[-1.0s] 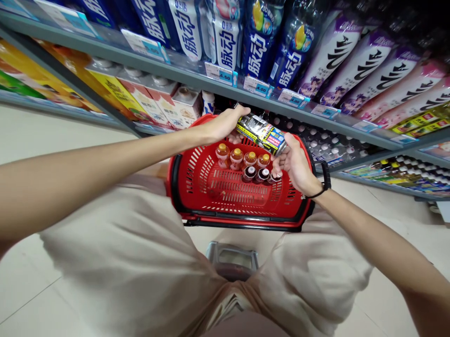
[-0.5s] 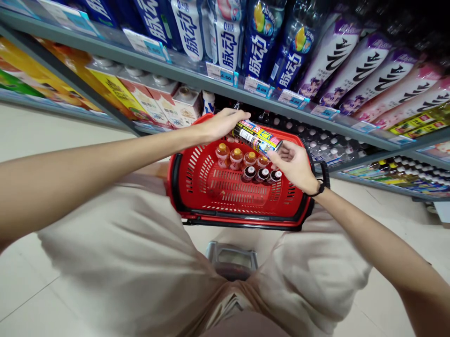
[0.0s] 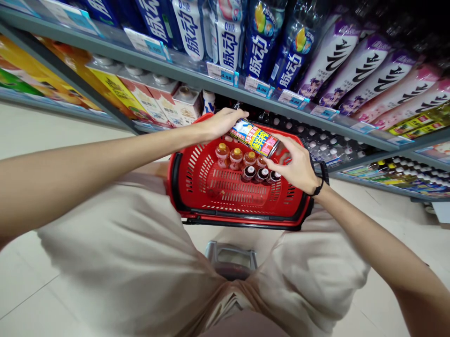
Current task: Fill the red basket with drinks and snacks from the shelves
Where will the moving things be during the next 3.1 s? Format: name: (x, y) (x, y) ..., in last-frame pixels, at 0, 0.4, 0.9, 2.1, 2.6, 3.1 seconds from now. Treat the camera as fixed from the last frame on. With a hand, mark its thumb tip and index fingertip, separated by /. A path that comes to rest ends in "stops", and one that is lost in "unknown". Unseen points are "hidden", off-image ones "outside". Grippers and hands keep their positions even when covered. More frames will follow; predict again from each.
black and yellow coconut drink can: (256, 139) (255, 140) (259, 141) (262, 140) (261, 150) (262, 146)
left hand: (248, 115)/(244, 126) (246, 118)/(244, 130) (251, 122)/(244, 135) (249, 122)/(251, 131) unknown
right hand: (265, 160)/(269, 136) (266, 160)/(270, 137) (274, 143)/(280, 154) (276, 139)/(278, 171) (263, 161)/(278, 163) (275, 141)/(278, 160)

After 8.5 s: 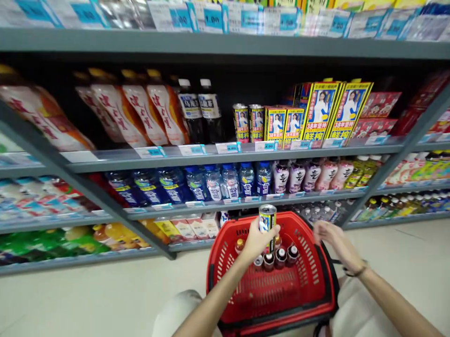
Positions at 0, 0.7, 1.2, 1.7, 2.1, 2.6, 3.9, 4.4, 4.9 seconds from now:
black and yellow coconut drink can: (267, 227) (264, 226) (262, 226) (269, 238) (269, 231) (271, 238) (264, 229) stops
left hand: (281, 226)/(271, 225) (276, 232)/(268, 223) (251, 213)/(250, 212) (262, 224)/(263, 228) (258, 223)/(261, 225) unknown
right hand: (310, 219)/(307, 230) (269, 240)/(265, 238) (267, 240)/(271, 227) (268, 252)/(274, 231) (271, 243)/(275, 224) (271, 253)/(271, 229) (266, 250)/(270, 240) (269, 245)/(266, 245) (274, 238)/(270, 244)

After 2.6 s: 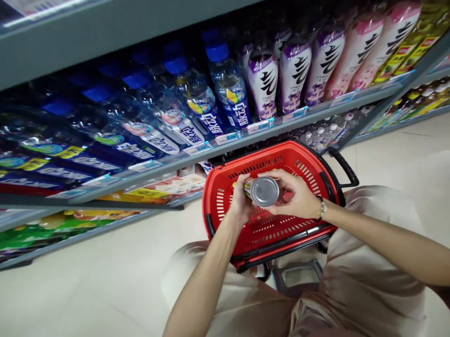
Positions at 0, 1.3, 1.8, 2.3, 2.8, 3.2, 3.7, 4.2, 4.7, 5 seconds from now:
black and yellow coconut drink can: (261, 191) (251, 179) (247, 177) (248, 178) (249, 177) (248, 180) (250, 182) (253, 180) (250, 179) (248, 181)
right hand: (264, 210)/(259, 179) (258, 203)/(262, 187) (259, 201)/(257, 197) (265, 191)/(261, 195) (258, 195)/(257, 189) (263, 195)/(256, 194) (265, 192)/(253, 198) (268, 185)/(254, 200) (260, 195)/(256, 190) (263, 195)/(257, 198)

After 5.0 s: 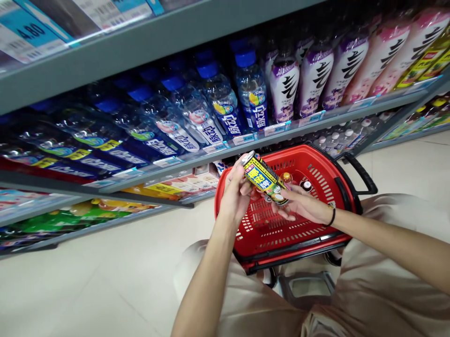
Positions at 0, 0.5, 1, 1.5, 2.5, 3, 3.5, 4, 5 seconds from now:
left hand: (243, 164)/(249, 161) (244, 160)/(241, 177) (238, 157)/(246, 163) (237, 160)/(247, 164) (234, 157)/(245, 159) (237, 160)/(249, 159) (242, 162)/(251, 151) (246, 168)/(254, 152) (249, 170)/(252, 153)
right hand: (280, 193)/(271, 197) (282, 186)/(274, 203) (281, 187)/(275, 197) (285, 183)/(277, 205) (277, 188)/(277, 183) (282, 184)/(276, 196) (285, 183)/(281, 201) (284, 180)/(280, 207) (282, 187)/(275, 196)

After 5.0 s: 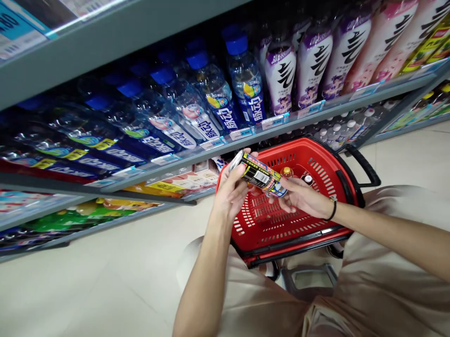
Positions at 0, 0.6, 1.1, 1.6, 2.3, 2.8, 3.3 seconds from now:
black and yellow coconut drink can: (259, 174) (264, 177) (269, 179) (269, 179) (285, 195) (263, 165) (293, 182)
left hand: (245, 164)/(248, 147) (248, 167)/(254, 150) (249, 165)/(257, 152) (252, 170)/(257, 149) (294, 207)/(300, 181) (236, 153)/(247, 164) (278, 171)/(282, 181)
right hand: (280, 182)/(274, 191) (280, 174)/(274, 198) (282, 173)/(281, 208) (281, 175)/(282, 208) (282, 176)/(277, 182) (285, 180)/(284, 151) (292, 198)/(307, 165)

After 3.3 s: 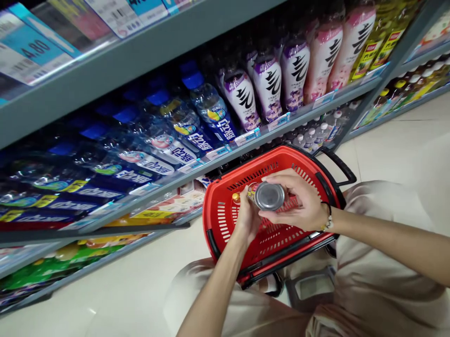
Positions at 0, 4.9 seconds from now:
black and yellow coconut drink can: (266, 197) (254, 215)
right hand: (262, 215)/(264, 184) (276, 232)/(272, 227)

